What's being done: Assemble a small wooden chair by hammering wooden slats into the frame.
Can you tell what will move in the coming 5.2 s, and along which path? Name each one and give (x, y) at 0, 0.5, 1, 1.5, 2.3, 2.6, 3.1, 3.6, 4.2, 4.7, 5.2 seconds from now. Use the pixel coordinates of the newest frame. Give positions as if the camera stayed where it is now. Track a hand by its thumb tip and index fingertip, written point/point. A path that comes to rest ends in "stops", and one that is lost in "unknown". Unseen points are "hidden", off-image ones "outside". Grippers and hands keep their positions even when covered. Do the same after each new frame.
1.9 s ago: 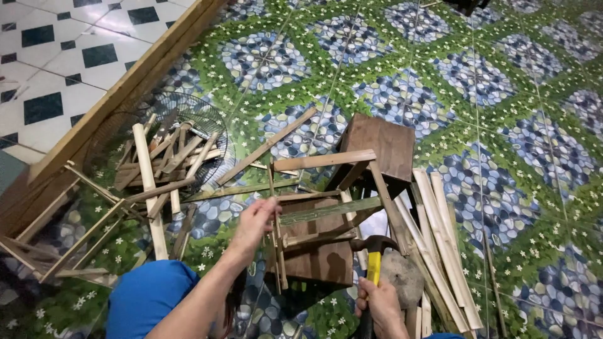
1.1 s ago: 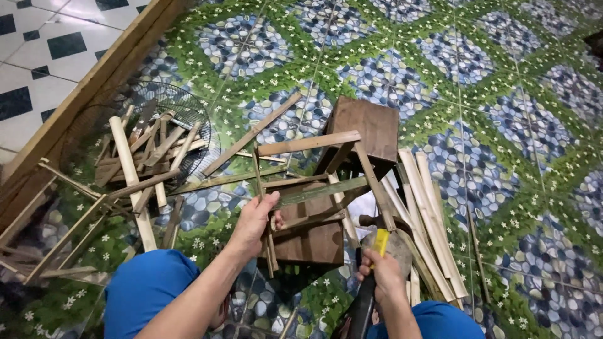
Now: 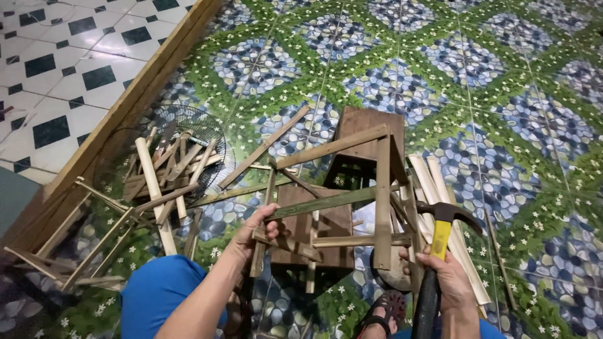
claw hammer with yellow and black handle: (436, 257) (435, 254) (408, 254) (427, 258) (405, 248) (407, 248) (410, 251) (413, 249) (419, 210) (418, 215) (418, 217)
small wooden slat chair frame: (337, 205) (337, 209) (322, 211) (320, 212) (323, 209) (324, 212) (325, 209) (325, 204) (327, 208) (322, 200) (321, 200)
left hand: (274, 207)/(277, 211) (285, 227)/(289, 209) (266, 221)/(274, 216) (253, 197)/(268, 194) (280, 197)/(279, 184) (281, 200)/(280, 186) (253, 186)/(270, 186) (252, 187)/(263, 190) (263, 153)/(267, 154) (276, 147)/(279, 144) (277, 149)/(277, 142)
right hand: (416, 256)/(426, 253) (412, 250)/(425, 245) (390, 254)/(396, 249) (408, 257)/(416, 247) (387, 238)/(387, 232) (390, 238)/(394, 237) (391, 237)/(391, 235) (400, 239)/(397, 236) (403, 203)/(403, 202) (400, 211)/(401, 210) (399, 213)/(401, 211)

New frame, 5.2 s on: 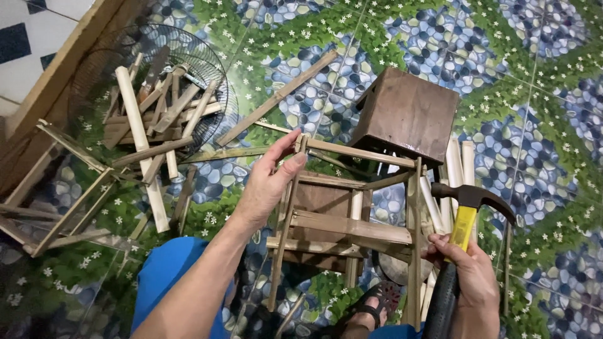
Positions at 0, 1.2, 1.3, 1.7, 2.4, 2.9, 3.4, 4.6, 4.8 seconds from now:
claw hammer with yellow and black handle: (458, 249) (456, 250) (457, 254) (444, 264) (494, 294) (461, 305) (448, 311) (457, 296) (448, 282)
small wooden slat chair frame: (347, 220) (344, 220) (344, 220) (343, 225) (384, 238) (364, 250) (355, 260) (350, 261) (341, 258)
left hand: (302, 157)/(300, 131) (290, 153)/(296, 168) (305, 163)/(308, 169) (301, 151)/(310, 156) (320, 278)/(333, 267) (295, 286)/(318, 255) (309, 257)/(317, 232) (296, 247)/(305, 236) (294, 233)/(301, 224)
right hand: (436, 239)/(437, 233) (435, 242)/(438, 241) (438, 244)/(436, 241) (425, 252)/(421, 237) (466, 287)/(479, 276) (432, 309)/(445, 292) (419, 307)/(435, 298) (436, 285)/(435, 278) (416, 279)/(414, 268)

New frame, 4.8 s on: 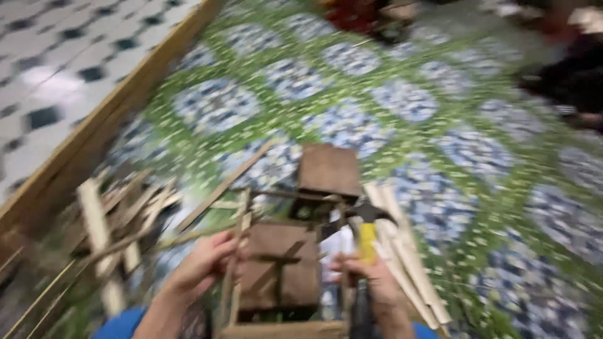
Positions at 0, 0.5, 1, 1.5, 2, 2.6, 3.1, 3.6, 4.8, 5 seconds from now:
claw hammer with yellow and black handle: (366, 259) (372, 255) (377, 261) (364, 255) (373, 250) (372, 246) (366, 325) outside (328, 337) (335, 322)
small wooden slat chair frame: (287, 267) (294, 250) (303, 263) (298, 261) (290, 270) (285, 253) (288, 246) (295, 239) (297, 240) (301, 247)
left hand: (241, 242)/(247, 239) (224, 247)/(253, 232) (233, 241)/(263, 265) (244, 219)/(264, 235) (249, 200)/(266, 216) (250, 192)/(261, 205) (225, 252)/(231, 255) (243, 297)/(235, 290) (255, 311)/(251, 307) (266, 317)/(258, 316)
right hand: (344, 264)/(342, 259) (359, 256)/(348, 244) (367, 258)/(353, 254) (358, 242)/(346, 239) (359, 243)/(356, 240) (360, 236)/(361, 235) (358, 320)/(353, 326) outside outside (329, 328)/(333, 333)

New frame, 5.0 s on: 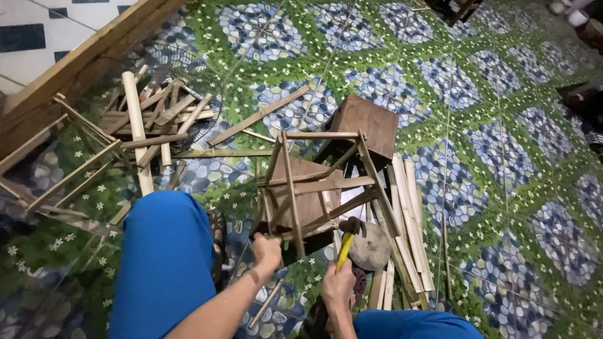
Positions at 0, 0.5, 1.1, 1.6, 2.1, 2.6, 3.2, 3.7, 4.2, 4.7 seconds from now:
claw hammer with yellow and black handle: (340, 260) (341, 250) (341, 239) (343, 233) (341, 230) (336, 240) (363, 237) (410, 229) (404, 220) (400, 215)
small wooden slat chair frame: (320, 191) (330, 197) (329, 199) (329, 203) (328, 204) (324, 214) (316, 199) (291, 192) (306, 250) (326, 213)
left hand: (275, 241)/(267, 239) (303, 250)/(301, 254) (309, 255)/(311, 252) (310, 257)/(313, 257) (311, 259)/(308, 257) (311, 262)/(310, 259) (310, 257)/(313, 254) (288, 265)/(293, 252) (278, 256)/(279, 255) (264, 238)/(267, 234)
right hand: (334, 263)/(336, 268) (335, 251)/(334, 258) (333, 240)/(336, 244) (337, 230)/(340, 231) (337, 228)/(335, 228) (331, 227)/(331, 236) (354, 234)/(353, 240) (397, 220)/(396, 219) (396, 213)/(390, 216) (393, 210)/(385, 206)

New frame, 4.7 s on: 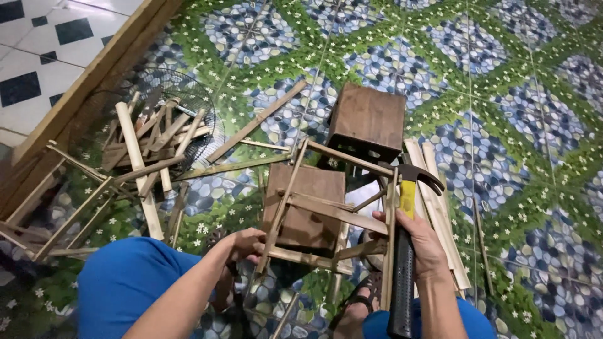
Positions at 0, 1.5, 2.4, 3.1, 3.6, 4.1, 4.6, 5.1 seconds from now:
claw hammer with yellow and black handle: (406, 219) (403, 210) (436, 222) (443, 228) (413, 229) (378, 221) (395, 224) (396, 222)
small wooden slat chair frame: (330, 219) (322, 210) (317, 203) (327, 204) (323, 208) (302, 198) (291, 193) (309, 189)
left hand: (270, 252)/(273, 247) (270, 183)/(286, 184) (392, 190)/(378, 197) (315, 181)/(325, 184) (296, 183)/(291, 179) (294, 171)/(298, 159) (330, 162)/(330, 173) (346, 164)/(342, 157)
right hand: (396, 214)/(388, 209) (388, 198)/(389, 199) (420, 207)/(419, 213) (428, 211)/(419, 216) (395, 220)/(400, 218) (360, 219)/(360, 212) (381, 221)/(382, 218) (380, 212)/(376, 209)

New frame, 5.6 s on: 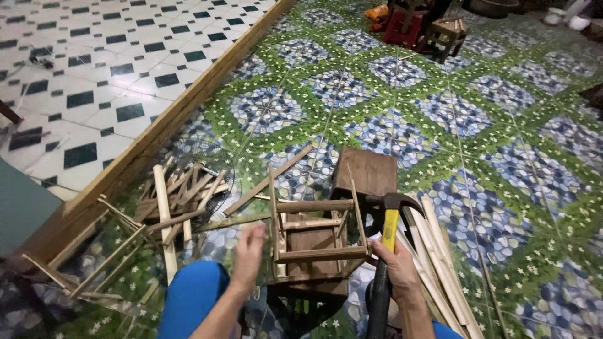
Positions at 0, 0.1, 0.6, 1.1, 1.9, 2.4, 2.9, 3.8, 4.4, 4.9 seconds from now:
claw hammer with yellow and black handle: (386, 250) (383, 251) (385, 264) (407, 257) (398, 257) (416, 260) (406, 259) (417, 310) (425, 312) (404, 300)
left hand: (259, 226)/(264, 225) (282, 229)/(278, 224) (283, 227)/(285, 236) (283, 204)/(275, 197) (286, 210)/(273, 192) (285, 209)/(274, 192) (287, 209)/(276, 191) (289, 226)/(295, 220) (251, 218)/(262, 216) (247, 246)/(261, 250)
right hand: (370, 241)/(372, 241) (367, 242)/(366, 242) (368, 254)/(373, 254) (404, 251)/(392, 255) (395, 253)/(385, 261) (415, 249)/(407, 255) (395, 254)/(393, 259) (413, 309)/(401, 315) (419, 304)/(410, 307) (390, 285)/(394, 289)

